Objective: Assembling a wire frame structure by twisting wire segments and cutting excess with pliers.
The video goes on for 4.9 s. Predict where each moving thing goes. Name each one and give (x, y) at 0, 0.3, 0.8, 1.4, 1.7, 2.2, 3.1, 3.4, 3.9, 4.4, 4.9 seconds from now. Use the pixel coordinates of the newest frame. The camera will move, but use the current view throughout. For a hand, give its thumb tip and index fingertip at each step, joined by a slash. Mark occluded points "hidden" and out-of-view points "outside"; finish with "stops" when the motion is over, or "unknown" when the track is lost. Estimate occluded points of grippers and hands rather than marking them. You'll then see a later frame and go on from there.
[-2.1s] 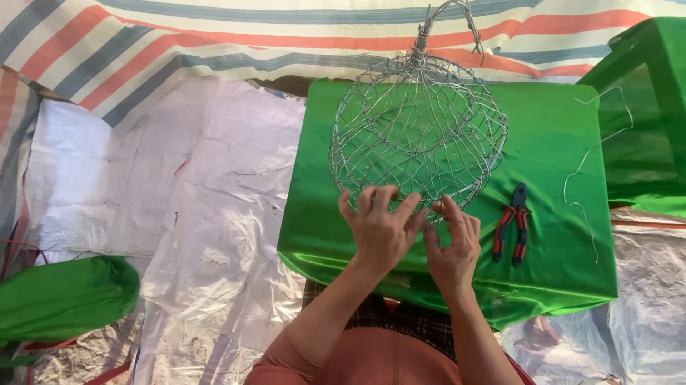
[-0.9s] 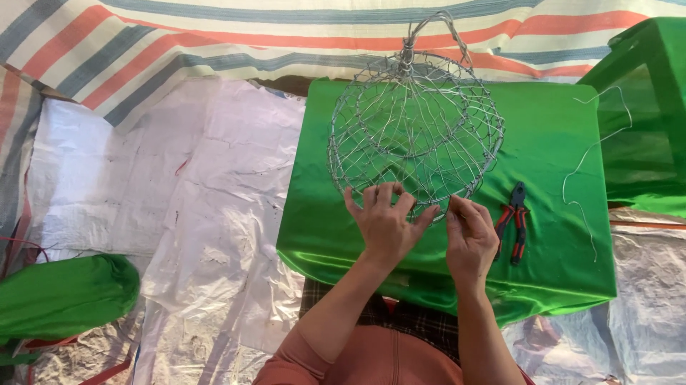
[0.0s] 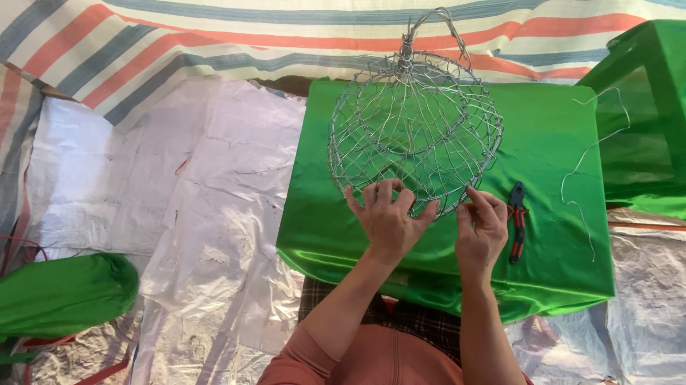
left hand: (436, 201)/(412, 203) (436, 196)/(407, 204) (434, 198)/(410, 203) (437, 198)/(409, 203) (438, 200)/(407, 204) (440, 201)/(407, 203) (439, 200)/(406, 202) (439, 199)/(407, 202) (439, 200)/(406, 201) (443, 207)/(404, 201) (441, 214)/(399, 183)
right hand: (461, 206)/(470, 188) (444, 214)/(449, 198) (456, 198)/(464, 192) (443, 216)/(451, 197) (448, 214)/(451, 198) (463, 206)/(470, 193) (462, 200)/(464, 194) (457, 203)/(461, 198) (462, 207)/(468, 201) (438, 222)/(442, 213) (434, 227)/(433, 216)

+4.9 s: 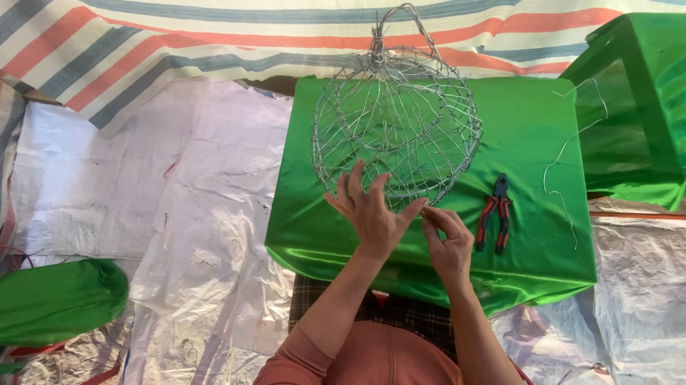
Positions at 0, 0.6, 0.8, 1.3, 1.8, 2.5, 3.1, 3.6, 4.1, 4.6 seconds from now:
silver wire mesh cage with hook: (396, 125) (396, 125) (399, 125) (396, 125) (392, 112) (393, 110) (391, 122) (399, 126) (409, 119) (407, 118)
left hand: (430, 205)/(387, 176) (427, 201)/(399, 196) (425, 201)/(400, 197) (425, 198)/(401, 196) (417, 169)/(386, 175) (407, 169)/(384, 171) (414, 186)/(387, 186) (392, 193)/(389, 188) (363, 225)/(359, 214) (422, 251)/(414, 220)
right hand: (424, 220)/(423, 208) (445, 205)/(446, 198) (450, 188)/(467, 173) (458, 176)/(466, 169) (457, 153)/(482, 137) (429, 179)/(453, 160) (465, 193)/(480, 182) (422, 218)/(445, 199) (432, 195)/(436, 187) (453, 195)/(472, 180)

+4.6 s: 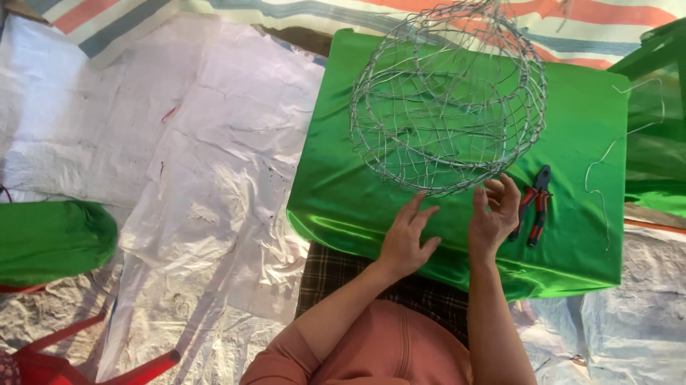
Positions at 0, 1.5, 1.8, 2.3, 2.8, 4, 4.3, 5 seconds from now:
left hand: (438, 239)/(437, 205) (445, 218)/(422, 174) (438, 223)/(412, 181) (445, 226)/(425, 180) (436, 231)/(428, 190) (432, 184)/(430, 180) (403, 220)/(403, 200) (405, 217)/(396, 188)
right hand: (481, 186)/(504, 173) (486, 180)/(491, 167) (457, 177)/(455, 176) (447, 183)/(446, 187) (444, 186)/(446, 185) (462, 171)/(487, 152) (443, 193)/(444, 189) (451, 194)/(454, 188)

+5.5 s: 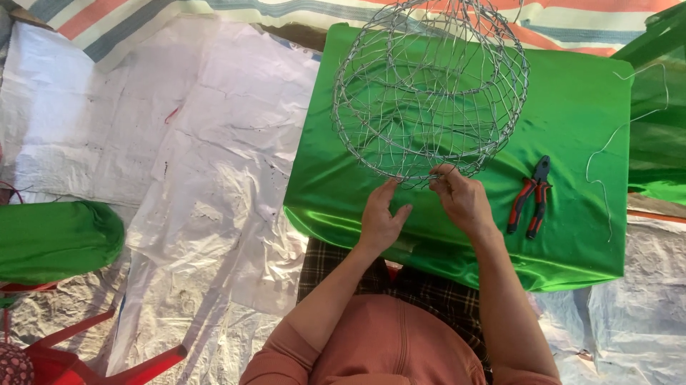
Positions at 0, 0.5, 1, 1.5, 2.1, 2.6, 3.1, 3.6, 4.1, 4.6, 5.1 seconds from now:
left hand: (410, 205)/(396, 180) (408, 202)/(392, 170) (410, 199)/(407, 171) (405, 198)/(404, 168) (402, 201)/(401, 172) (409, 207)/(404, 188) (398, 194)/(401, 185) (402, 182)/(405, 183) (415, 187)/(413, 180) (393, 185)/(389, 179) (404, 186)/(403, 176)
right hand: (432, 182)/(432, 173) (432, 186)/(436, 161) (434, 180)/(445, 149) (430, 185)/(434, 179) (429, 181)/(436, 189) (429, 182)/(434, 191) (428, 186)/(433, 187) (426, 184)/(431, 189) stops

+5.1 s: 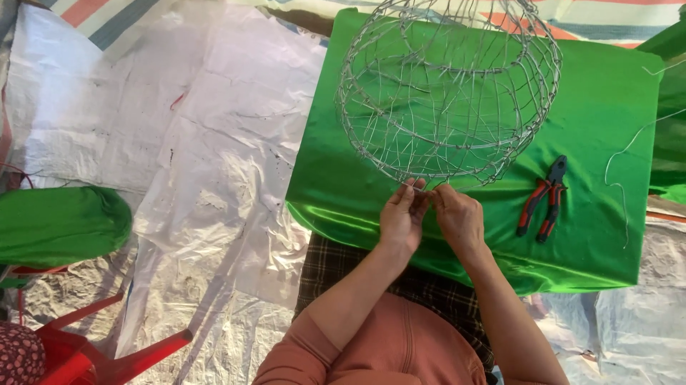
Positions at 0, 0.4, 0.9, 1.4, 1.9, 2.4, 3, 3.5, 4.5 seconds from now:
left hand: (409, 189)/(409, 179) (423, 193)/(421, 183) (415, 193)/(411, 183) (413, 190)/(412, 182) (391, 179)/(397, 172) (396, 182)/(403, 174) (411, 184)/(417, 180) (377, 174)/(381, 166) (386, 177)/(393, 168)
right hand: (432, 190)/(436, 198) (432, 191)/(435, 196) (435, 192)/(439, 200) (431, 195)/(435, 200) (423, 195)/(427, 200) (419, 194)/(425, 202) (429, 196)/(436, 204) (433, 192)/(436, 199) (418, 219)/(417, 212)

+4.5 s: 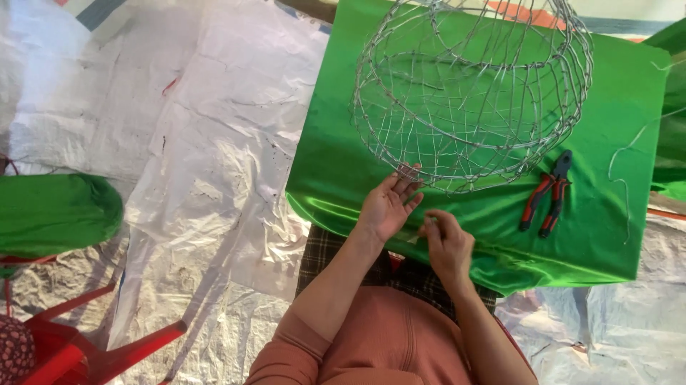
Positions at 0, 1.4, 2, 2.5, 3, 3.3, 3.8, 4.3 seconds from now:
silver wire mesh cage with hook: (473, 82) (473, 101) (461, 105) (471, 112) stops
left hand: (394, 174)/(402, 166) (403, 193)/(402, 178) (389, 203)/(393, 179) (388, 171)/(405, 166) (402, 178)/(412, 169) (402, 175)/(414, 172) (396, 166)/(405, 170) (393, 174)/(405, 168)
right hand: (427, 221)/(426, 213) (442, 204)/(439, 199) (452, 205)/(444, 204) (466, 214)/(456, 212) (449, 205)/(440, 199) (442, 203)/(437, 198) (436, 206)/(434, 198) (446, 206)/(442, 198)

